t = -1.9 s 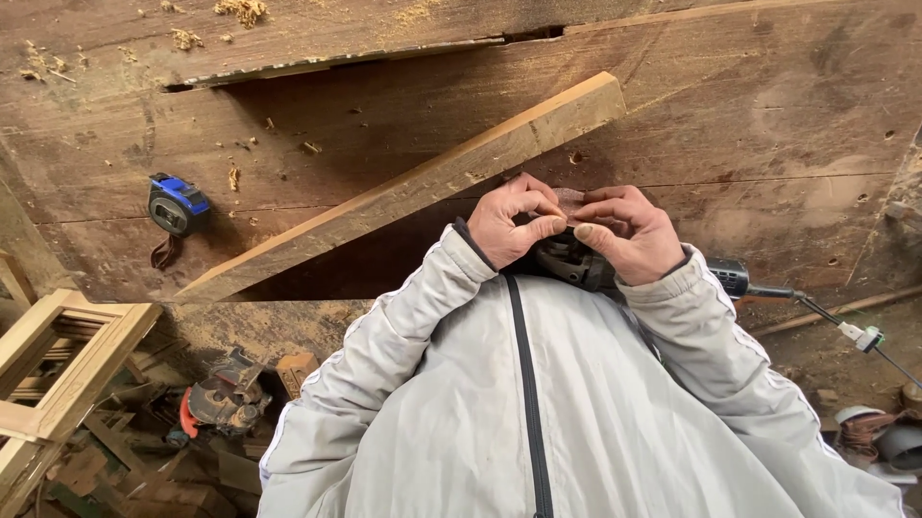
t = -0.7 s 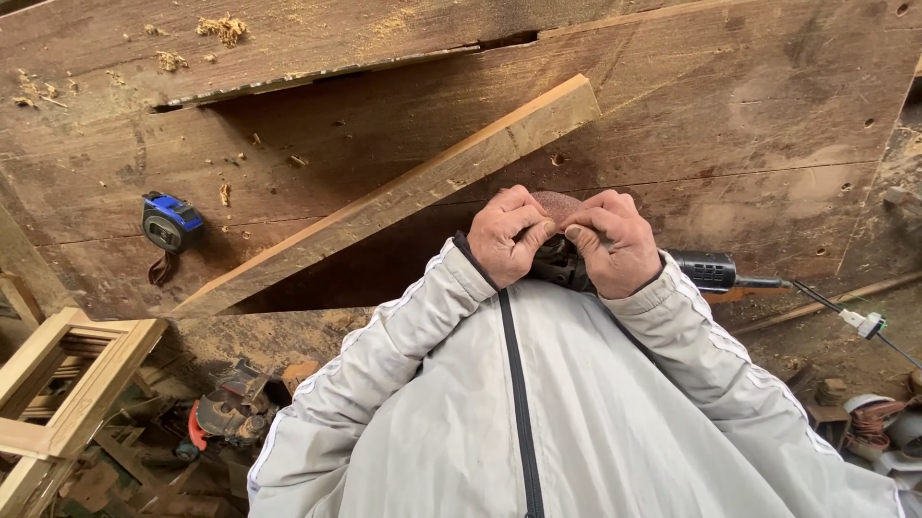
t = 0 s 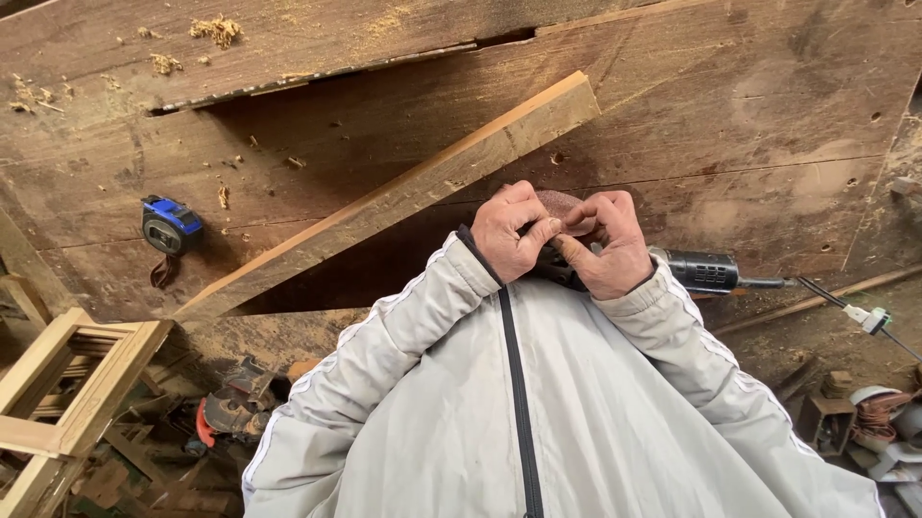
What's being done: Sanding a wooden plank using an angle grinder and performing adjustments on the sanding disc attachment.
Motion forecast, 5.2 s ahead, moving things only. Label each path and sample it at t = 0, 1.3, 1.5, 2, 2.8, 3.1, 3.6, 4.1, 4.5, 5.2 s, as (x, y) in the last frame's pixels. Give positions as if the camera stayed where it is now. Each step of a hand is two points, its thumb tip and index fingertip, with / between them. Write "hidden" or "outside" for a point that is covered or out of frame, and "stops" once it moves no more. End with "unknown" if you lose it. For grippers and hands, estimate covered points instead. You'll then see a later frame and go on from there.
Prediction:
angle grinder: (619, 268) (599, 271) (598, 271) (646, 267) (586, 265) (588, 268) (641, 271) (641, 268) (618, 265) (636, 269)
left hand: (558, 217)/(546, 234) (554, 217)/(543, 236) (553, 213)/(552, 226) (538, 232)/(543, 225) (542, 211)/(542, 228) (542, 211)/(543, 225) (536, 224)/(547, 222) (556, 228)/(557, 233) (556, 214)/(555, 229) (564, 219)/(553, 227)
right hand: (554, 230)/(570, 217) (560, 230)/(564, 228) (564, 230)/(564, 228) (546, 240)/(548, 231) (549, 228)/(552, 226) (551, 226)/(552, 220) (554, 237)/(559, 224) (558, 233)/(560, 231) (559, 221)/(562, 230) (559, 235)/(568, 217)

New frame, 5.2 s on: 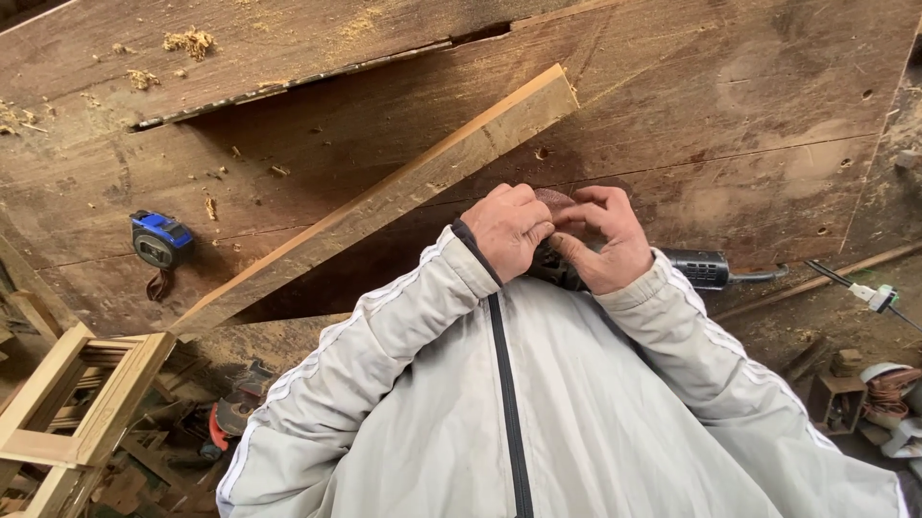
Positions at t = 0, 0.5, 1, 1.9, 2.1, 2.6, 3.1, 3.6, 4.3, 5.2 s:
angle grinder: (627, 266) (639, 266) (646, 269) (640, 270) (641, 270) (642, 269) (595, 280) (596, 271) (598, 267) (612, 271)
reddish sanding disc: (556, 204) (555, 216) (555, 213) (554, 214) (552, 214) (553, 214) (551, 220) (547, 212) (554, 214) (540, 216)
left hand: (552, 220)/(542, 228) (551, 219)/(539, 230) (543, 229)/(543, 231) (541, 225)/(538, 233) (542, 228)/(539, 234) (541, 225)/(537, 231) (530, 229)/(537, 233) (546, 227)/(547, 240) (547, 227)/(549, 233) (518, 230)/(530, 212)
right hand: (548, 235)/(557, 217) (550, 238)/(569, 217) (569, 257)/(546, 243) (572, 261)/(542, 240) (579, 262)/(540, 241) (571, 257)/(539, 242) (569, 237)/(566, 225) (550, 233)/(552, 232) (559, 241)/(567, 206) (557, 238)/(565, 209)

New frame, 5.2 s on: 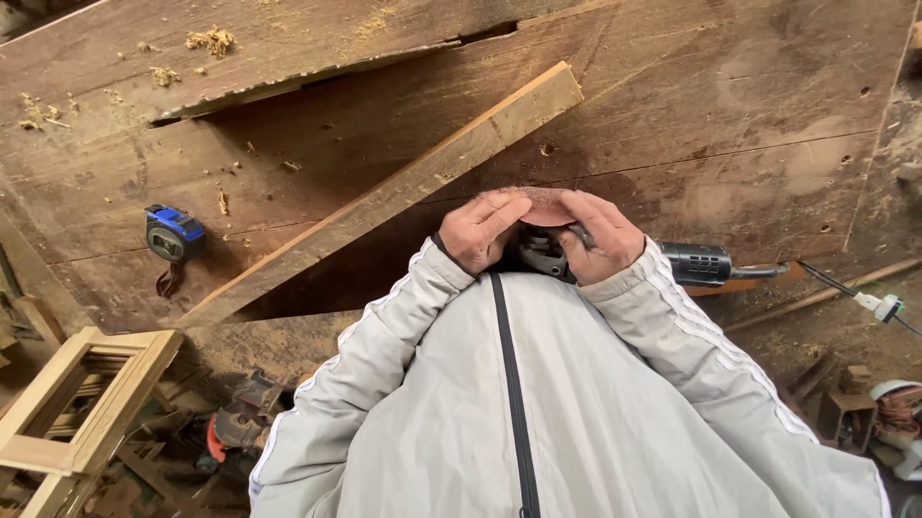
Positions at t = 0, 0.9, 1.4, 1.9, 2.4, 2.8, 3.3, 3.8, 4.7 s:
angle grinder: (612, 259) (570, 270) (582, 281) (584, 270) (587, 265) (595, 267) (593, 273) stops
left hand: (520, 220)/(531, 202) (536, 234)/(555, 206) (548, 236)/(552, 223) (549, 206)/(544, 220) (547, 192)/(541, 207) (547, 201)/(541, 208) (559, 222)/(556, 231) (550, 207)/(544, 230) (560, 225)/(551, 232)
right hand: (559, 226)/(566, 197) (550, 222)/(544, 210) (556, 230)/(558, 221) (559, 207)/(565, 211) (563, 192)/(565, 198) (570, 215)/(566, 207) (562, 223)/(564, 222) stops

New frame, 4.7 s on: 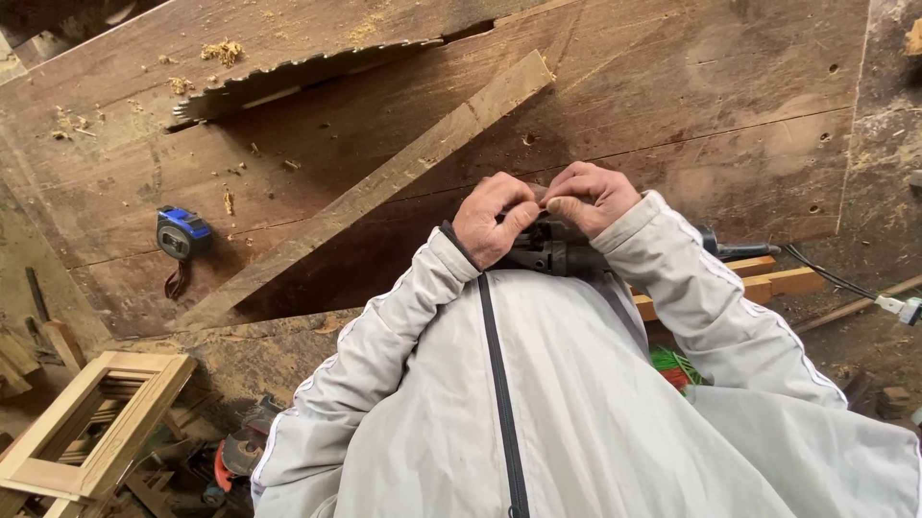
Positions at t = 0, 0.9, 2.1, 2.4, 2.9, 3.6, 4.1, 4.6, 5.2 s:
angle grinder: (576, 253) (571, 255) (617, 335) (657, 306) (692, 272) (465, 257) (330, 246) (439, 181) (581, 95)
long wooden plank: (369, 190) (369, 190) (369, 190) (369, 190) (369, 190) (412, 161) (433, 162) (416, 183) (410, 189)
left hand: (537, 200)/(530, 210) (537, 196)/(534, 205) (533, 400)/(551, 330) (544, 343)/(547, 277) (565, 313)/(557, 271) (265, 297)/(220, 292) (262, 296)/(219, 298) (254, 296)/(219, 298) (248, 295)/(217, 301)
right hand: (544, 201)/(543, 200) (544, 210)/(566, 188) (600, 409)/(562, 320) (607, 319)/(617, 291) (661, 257)/(690, 264) (438, 313)/(483, 270) (338, 297)/(377, 249) (425, 241)/(474, 200) (561, 152)/(596, 142)

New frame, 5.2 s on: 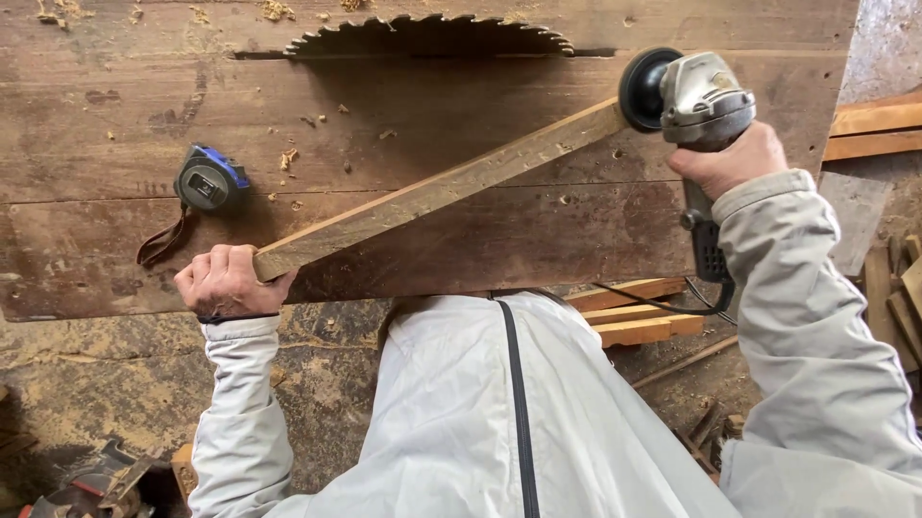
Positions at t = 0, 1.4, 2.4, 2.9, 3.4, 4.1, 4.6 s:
angle grinder: (703, 115) (393, 228) (726, 120) (654, 141) (501, 199) (378, 241) (302, 266)
long wooden plank: (454, 184) (467, 177) (461, 186) (437, 192) (417, 201) (430, 194) (406, 202)
left hand: (302, 258)/(250, 262) (274, 253)/(243, 264) (299, 255)/(250, 263) (296, 265)/(244, 267) (233, 294)/(202, 278) (211, 268)/(212, 265) (204, 269)/(205, 269)
right hand: (675, 158)/(699, 156) (395, 283)/(444, 238) (691, 155)/(716, 154) (630, 188)/(656, 185) (488, 248)/(516, 239) (367, 293)/(398, 265) (284, 318)/(322, 269)

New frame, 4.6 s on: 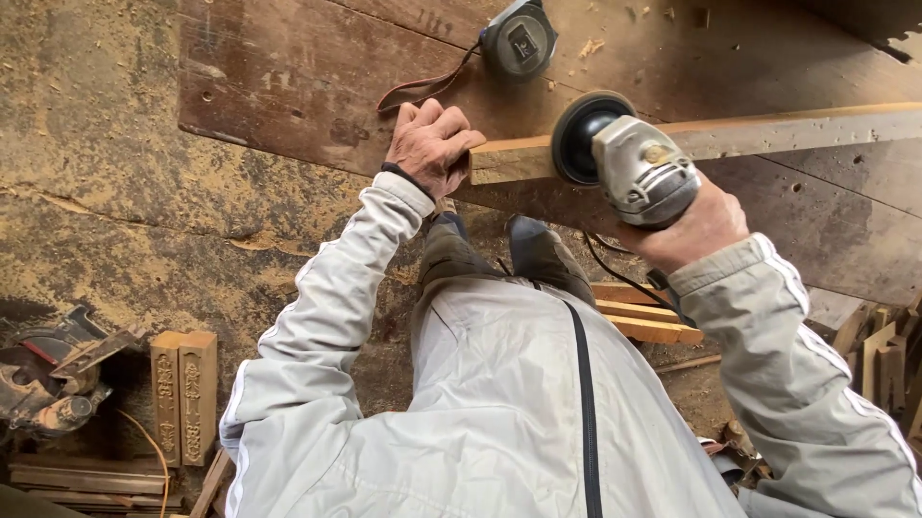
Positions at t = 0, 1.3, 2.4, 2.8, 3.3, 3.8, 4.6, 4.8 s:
angle grinder: (641, 173) (664, 195) outside outside (813, 146) (533, 194) (822, 183) (894, 178)
long wooden plank: (699, 140) (725, 133) (677, 150) (661, 150) (699, 144) (743, 143) (697, 146) (676, 145)
left hand: (471, 143)/(479, 143) (457, 145)/(488, 143) (481, 170)/(476, 140) (478, 167)/(471, 138) (453, 154)/(481, 140) (462, 150)/(474, 151) (468, 166)/(477, 144) (458, 165)/(462, 140)
right hand: (603, 222)/(645, 182) (641, 246)/(691, 221) (920, 203)/outside (911, 197)/outside (772, 197)/(789, 197) (541, 256)/(586, 217) (786, 225)/(825, 219) (856, 223)/(872, 219)

